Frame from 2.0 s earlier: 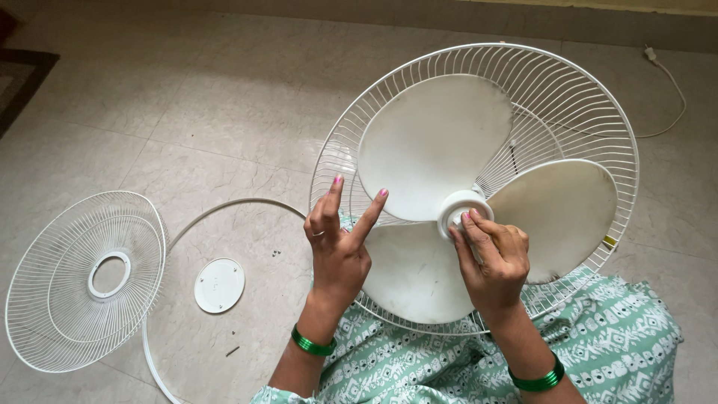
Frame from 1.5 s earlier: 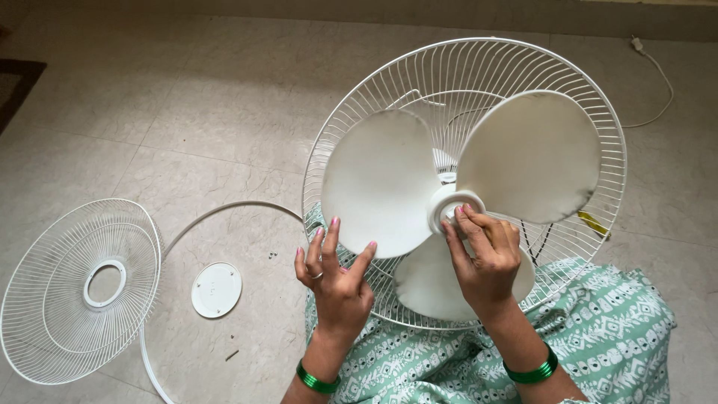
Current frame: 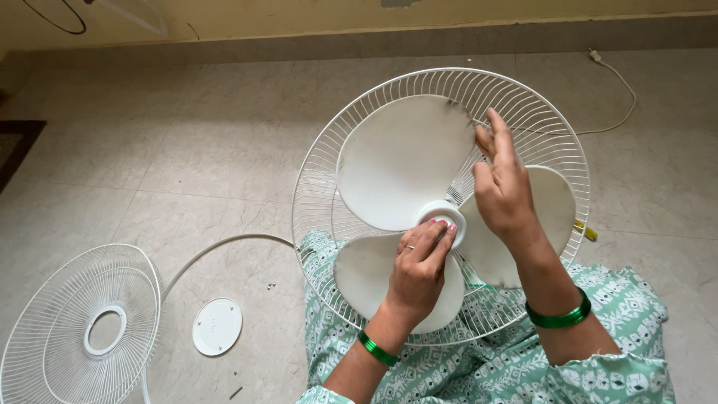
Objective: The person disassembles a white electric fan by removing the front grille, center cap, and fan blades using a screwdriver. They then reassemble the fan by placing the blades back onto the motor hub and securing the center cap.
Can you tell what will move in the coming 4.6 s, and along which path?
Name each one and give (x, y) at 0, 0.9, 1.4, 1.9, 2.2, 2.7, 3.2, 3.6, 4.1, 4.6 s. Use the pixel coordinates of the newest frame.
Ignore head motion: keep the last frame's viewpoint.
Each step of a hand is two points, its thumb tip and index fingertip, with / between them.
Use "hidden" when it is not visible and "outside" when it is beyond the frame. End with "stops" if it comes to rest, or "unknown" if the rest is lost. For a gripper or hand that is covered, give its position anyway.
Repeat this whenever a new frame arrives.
white three-blade fan rotor: (440, 222) (441, 230) (437, 230) (440, 231) (442, 230) (434, 231) (442, 233) (429, 232) (427, 226) (442, 236)
white blade locking knob: (442, 228) (445, 237) (441, 235) (441, 236) (442, 234) (435, 236) (445, 239) (444, 240) stops
left hand: (443, 248)/(452, 226) (382, 202)/(386, 167) (355, 242)/(334, 205) (364, 294)/(355, 272) (383, 290)/(375, 265) (437, 260)/(442, 229) (450, 265)/(455, 239) (450, 271)/(453, 249) (441, 264)/(443, 235) (419, 268)/(434, 242)
right hand: (485, 166)/(498, 111) (442, 251)/(444, 236) (437, 247)/(444, 233) (435, 246)/(443, 233) (435, 243)/(443, 232) (494, 238)/(524, 205) (501, 172)/(526, 141) (369, 210)/(380, 160) (402, 243)/(392, 211) (450, 254)/(447, 236)

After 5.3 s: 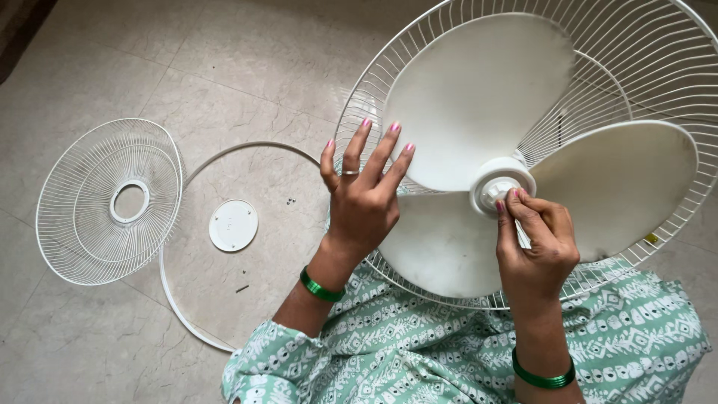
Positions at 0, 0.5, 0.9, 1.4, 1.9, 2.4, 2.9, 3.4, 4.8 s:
left hand: (385, 176)/(409, 150) (392, 248)/(402, 241) (433, 290)/(437, 286) (406, 203)/(420, 166) (412, 258)/(428, 242) (466, 304)/(490, 274) (419, 206)/(431, 177) (425, 225)/(431, 202) (499, 213)/(520, 193)
right hand: (501, 204)/(508, 192) (498, 205)/(505, 193) (498, 208)/(506, 196) (499, 209)/(507, 197) (499, 207)/(507, 193) (504, 204)/(513, 192) (494, 211)/(510, 197) (497, 209)/(512, 195) (638, 116)/(649, 92)

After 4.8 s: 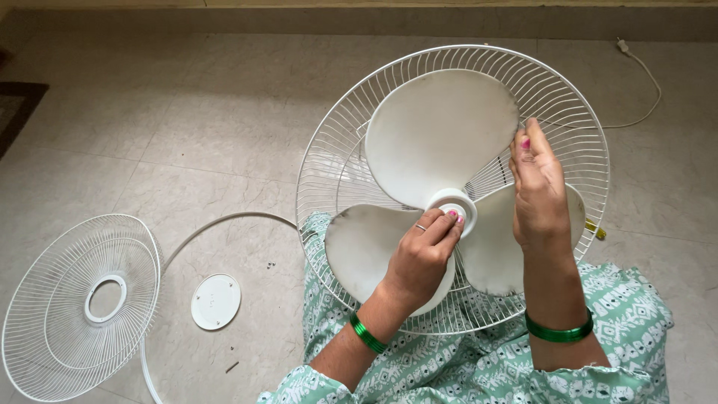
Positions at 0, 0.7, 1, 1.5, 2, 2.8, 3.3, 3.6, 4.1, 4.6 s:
left hand: (448, 238)/(460, 218) (445, 234)/(458, 213) (447, 233)/(458, 214) (453, 234)/(465, 218) (443, 236)/(458, 212) (359, 230)/(355, 204) (391, 283)/(380, 261) (428, 264)/(433, 235) (441, 240)/(459, 213) (444, 237)/(465, 214)
right hand: (528, 141)/(535, 118) (490, 299)/(481, 276) (517, 274)/(511, 260) (546, 218)/(553, 193) (458, 241)/(472, 209) (448, 236)/(450, 218) (447, 236)/(447, 219) (448, 236)/(448, 224) (507, 266)/(546, 241) (546, 208)/(578, 173)

